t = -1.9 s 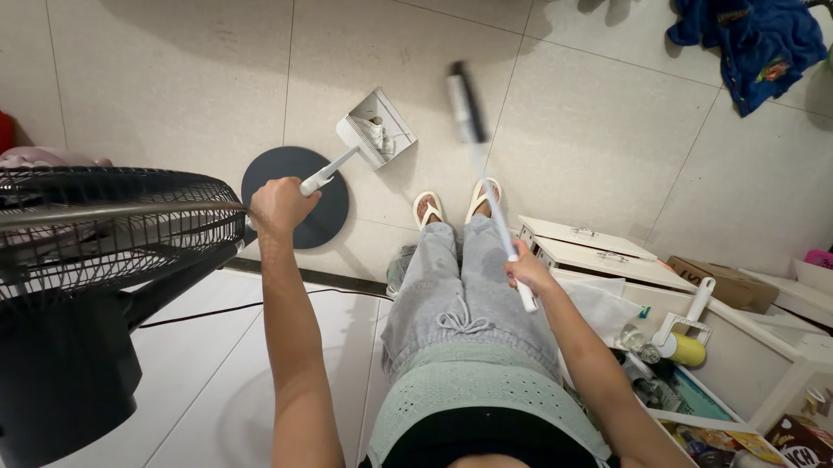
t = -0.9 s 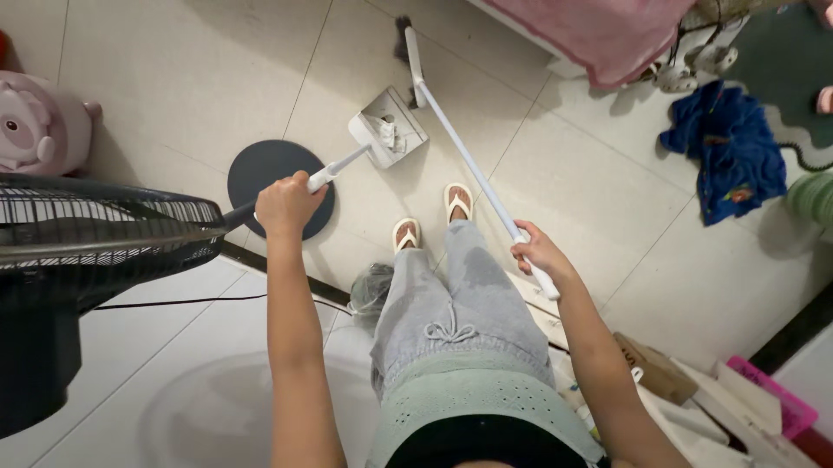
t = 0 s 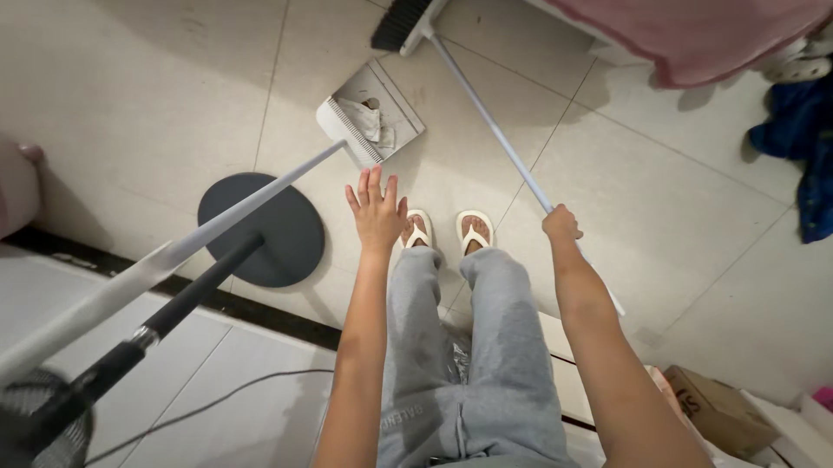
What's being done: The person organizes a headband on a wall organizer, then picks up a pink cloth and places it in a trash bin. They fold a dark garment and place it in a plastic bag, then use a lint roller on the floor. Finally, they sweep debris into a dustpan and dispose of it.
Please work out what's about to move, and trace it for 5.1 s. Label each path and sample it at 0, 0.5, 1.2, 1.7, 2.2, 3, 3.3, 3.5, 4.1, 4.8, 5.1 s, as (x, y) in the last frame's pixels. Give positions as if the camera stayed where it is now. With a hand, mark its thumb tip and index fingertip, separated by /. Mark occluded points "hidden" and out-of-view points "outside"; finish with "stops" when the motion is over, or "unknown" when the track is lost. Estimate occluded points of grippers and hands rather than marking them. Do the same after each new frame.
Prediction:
thin white stick: hidden hidden (404, 125) (404, 118) (421, 102) (567, 223) outside outside hidden hidden outside
left hand: (403, 199)/(393, 177) (389, 163)/(383, 143) (392, 148)/(387, 129) (406, 126)/(401, 108) (383, 121)/(383, 118) (483, 198)/(471, 193) (818, 353)/outside outside outside outside outside
right hand: (551, 215)/(554, 210) (515, 150)/(518, 144) (416, 126)/(417, 122) (410, 120)/(409, 119) (436, 98)/(437, 94) (582, 245)/(585, 244) outside outside outside outside outside

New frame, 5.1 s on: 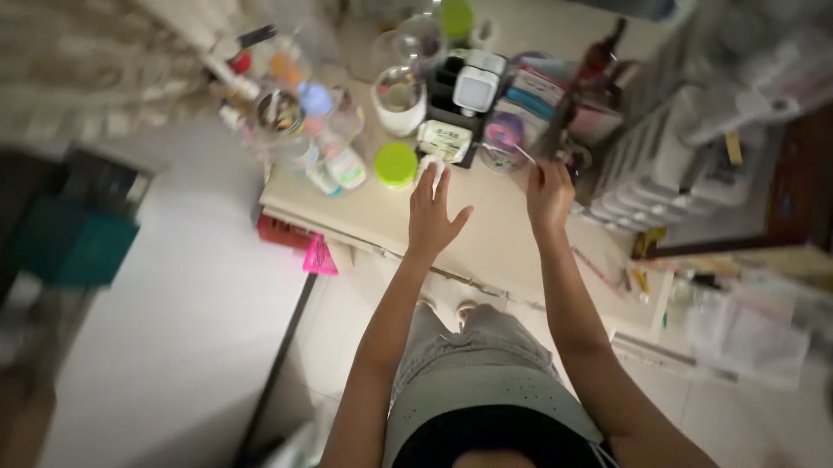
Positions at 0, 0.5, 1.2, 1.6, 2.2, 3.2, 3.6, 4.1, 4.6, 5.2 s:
left hand: (470, 207)/(445, 166) (481, 210)/(469, 162) outside outside (644, 411)/(670, 399) outside/(805, 459) outside outside outside outside
right hand: (536, 169)/(537, 164) (511, 201)/(531, 169) outside outside (622, 430)/(617, 441) outside outside outside outside outside

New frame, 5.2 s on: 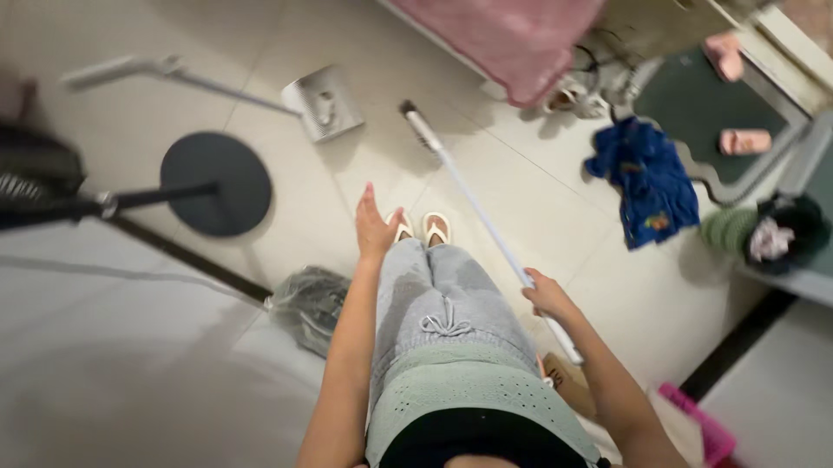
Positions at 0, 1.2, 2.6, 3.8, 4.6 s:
white broom with black bristles: (469, 198) (412, 125) (310, 107) (427, 103) outside
long-handled white dustpan: (321, 105) (291, 74) outside outside outside
left hand: (401, 210)/(367, 184) (199, 91)/(174, 59) (121, 95)/(130, 117) (153, 90)/(163, 109) (113, 72)/(126, 91)
right hand: (525, 291)/(525, 271) (431, 223)/(439, 205) (371, 193)/(375, 177) (429, 179)/(441, 168) (329, 73)/(334, 51)

